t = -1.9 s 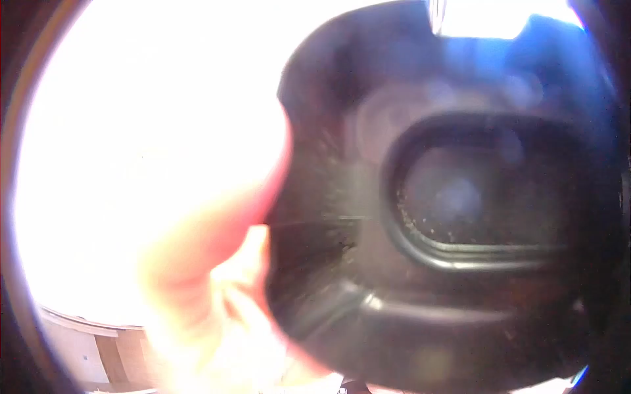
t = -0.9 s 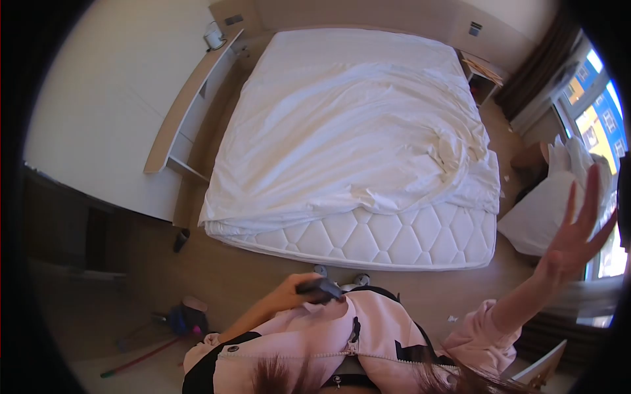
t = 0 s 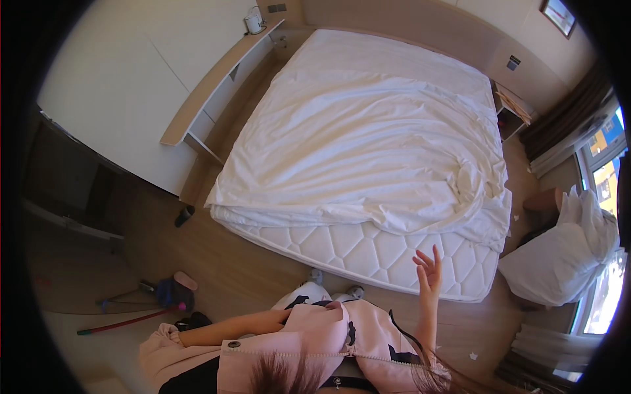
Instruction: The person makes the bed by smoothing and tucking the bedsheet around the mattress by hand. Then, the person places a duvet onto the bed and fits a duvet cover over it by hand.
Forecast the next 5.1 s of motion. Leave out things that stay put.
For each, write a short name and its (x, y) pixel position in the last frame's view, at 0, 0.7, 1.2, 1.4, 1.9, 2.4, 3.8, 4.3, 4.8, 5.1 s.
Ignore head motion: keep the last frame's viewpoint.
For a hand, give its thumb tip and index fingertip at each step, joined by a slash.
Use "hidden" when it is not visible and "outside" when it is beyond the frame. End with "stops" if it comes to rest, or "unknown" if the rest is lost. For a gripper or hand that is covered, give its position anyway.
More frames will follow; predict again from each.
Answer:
white bedsheet: (370, 138) (370, 138) (370, 138) (370, 138) (370, 138) (370, 138) (330, 145) (325, 150) (309, 156) (302, 159)
left hand: (293, 333)/(301, 313) (280, 342)/(298, 322) (303, 334)/(312, 305) (296, 342)/(313, 315) (320, 314)/(327, 307) (330, 331)/(338, 323) (233, 200)/(234, 206) (227, 191)/(232, 189) (219, 200)/(217, 200) (222, 199)/(215, 207)
right hand: (420, 267)/(435, 247) (400, 277)/(406, 259) (401, 281)/(406, 265) (403, 284)/(408, 269) (399, 287)/(402, 273) (395, 292)/(396, 281) (389, 211)/(386, 217) (384, 217)/(381, 215) (356, 254)/(361, 255) (361, 251)/(362, 252)

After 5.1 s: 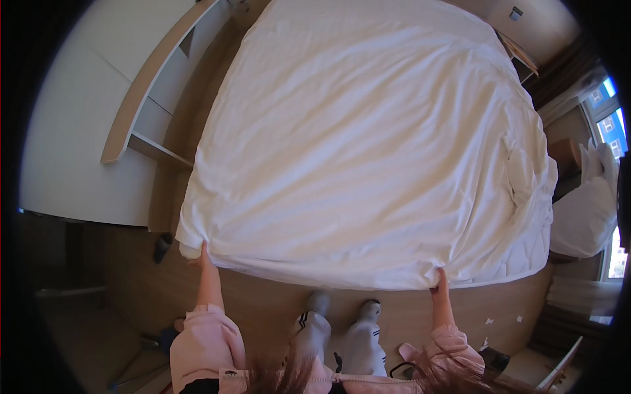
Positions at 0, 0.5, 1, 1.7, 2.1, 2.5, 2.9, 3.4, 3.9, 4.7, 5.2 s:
white bedsheet: (365, 143) (337, 151) (329, 162) (305, 182) (304, 168) (300, 183) (274, 189) (260, 193) (243, 198) (253, 195) (261, 195)
left hand: (204, 238)/(196, 251) (245, 243)/(237, 257) (253, 246)/(256, 243) (223, 250)/(218, 245) (227, 262)/(226, 260) (212, 254)/(196, 262) (202, 254)/(195, 260) (188, 248)/(195, 244) (194, 256)/(208, 251) (190, 287)/(193, 277) (181, 281)/(190, 274)
right hand: (443, 266)/(438, 264) (348, 262)/(341, 258) (320, 252)/(322, 250) (322, 265)/(324, 263) (321, 279)/(329, 275) (304, 275)/(305, 275) (249, 271)/(245, 280) (250, 271)/(254, 270) (239, 291)/(245, 287) (290, 284)/(294, 280) (302, 292)/(305, 291)

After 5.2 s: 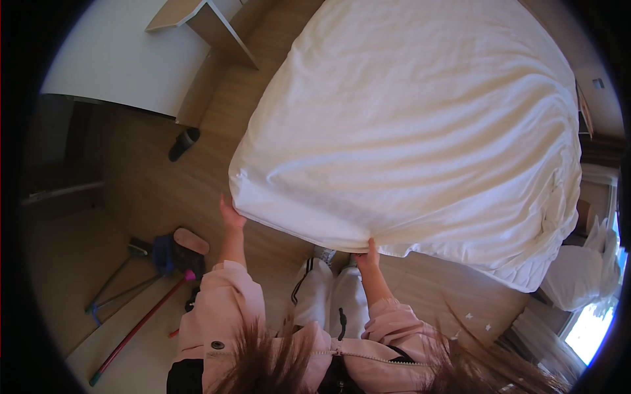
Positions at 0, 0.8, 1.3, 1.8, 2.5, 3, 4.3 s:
white bedsheet: (419, 128) (408, 124) (408, 119) (425, 126) (445, 151) (481, 169) (540, 186)
left hand: (225, 193)/(238, 186) (225, 178)/(229, 173) (231, 190)/(226, 184) (294, 184)/(291, 166) (323, 208)/(324, 184) (420, 244)/(434, 226) (500, 289)/(506, 285)
right hand: (371, 238)/(369, 237) (312, 212)/(312, 212) (329, 227)/(330, 227) (380, 227)/(374, 226) (391, 246)/(393, 247) (443, 271)/(442, 267) (511, 275)/(509, 272)

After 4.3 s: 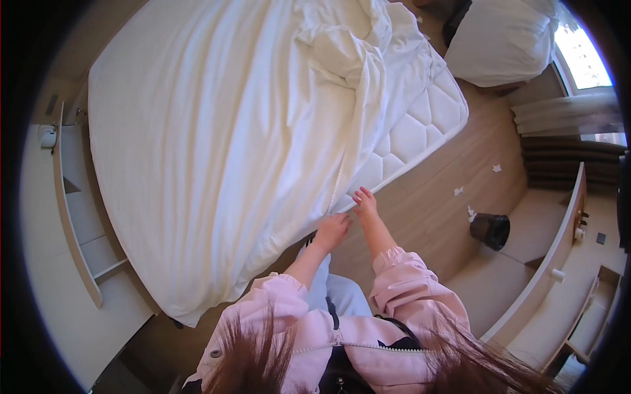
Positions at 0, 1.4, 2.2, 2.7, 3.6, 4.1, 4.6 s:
white bedsheet: (242, 123) (321, 72) (332, 58) (369, 47) (363, 70) (354, 85) (346, 84)
left hand: (344, 230)/(350, 217) (409, 122)/(401, 103) (414, 104)/(417, 89) (423, 101)/(422, 92) (448, 138)/(451, 125) (441, 149)/(443, 137) (433, 159)/(431, 153)
right hand: (357, 192)/(358, 187) (427, 100)/(427, 101) (437, 71)/(433, 77) (466, 83)/(459, 86) (480, 120)/(479, 120) (466, 127)/(467, 132) (464, 128)/(477, 130)

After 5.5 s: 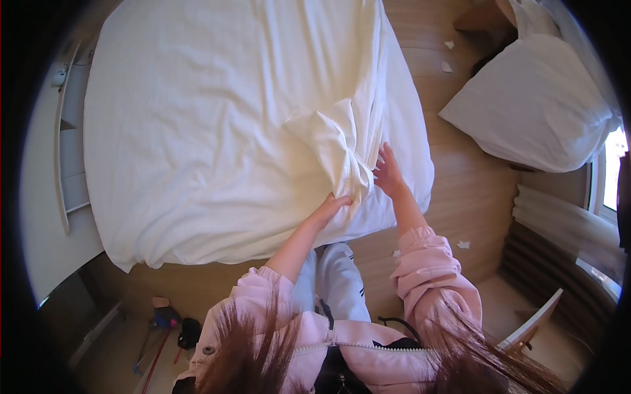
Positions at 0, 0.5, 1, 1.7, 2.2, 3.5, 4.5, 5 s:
white bedsheet: (242, 128) (270, 125) (302, 124) (311, 119) (297, 124) (192, 198) (161, 214) (156, 209)
left hand: (350, 199)/(349, 187) (393, 235)/(401, 221) (414, 234)/(418, 219) (383, 233)/(394, 222) (356, 225)/(360, 219) (251, 257)/(253, 258) (181, 266)/(188, 258) (173, 252)/(180, 245)
right hand: (385, 145)/(373, 149) (408, 177)/(413, 164) (437, 185)/(441, 181) (441, 218)/(433, 211) (420, 228)/(406, 219) (269, 255)/(272, 254) (229, 255)/(229, 250) (221, 249)/(222, 242)

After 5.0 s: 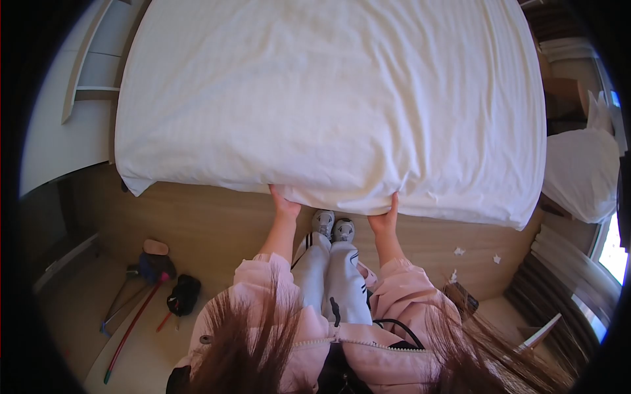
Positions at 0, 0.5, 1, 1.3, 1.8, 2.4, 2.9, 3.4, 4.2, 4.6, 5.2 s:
white bedsheet: (330, 98) (325, 107) (318, 101) (309, 96) (253, 80) (282, 73) (295, 22) (349, 20) stops
left hand: (277, 179)/(287, 173) (271, 211)/(285, 206) (247, 216)/(257, 211) (236, 217)/(245, 210) (163, 216)/(173, 204) (190, 213)/(181, 216) (219, 176)/(213, 150) (216, 223)/(220, 210) (258, 250)/(264, 240) (333, 246)/(337, 235) (470, 205)/(468, 204)
right hand: (398, 193)/(387, 185) (352, 203)/(340, 198) (346, 213)/(338, 211) (342, 217)/(338, 217) (281, 214)/(281, 210) (301, 230)/(301, 227) (314, 195)/(324, 174) (276, 223)/(285, 211) (355, 298)/(361, 282) (451, 298)/(453, 284) (531, 267)/(530, 259)

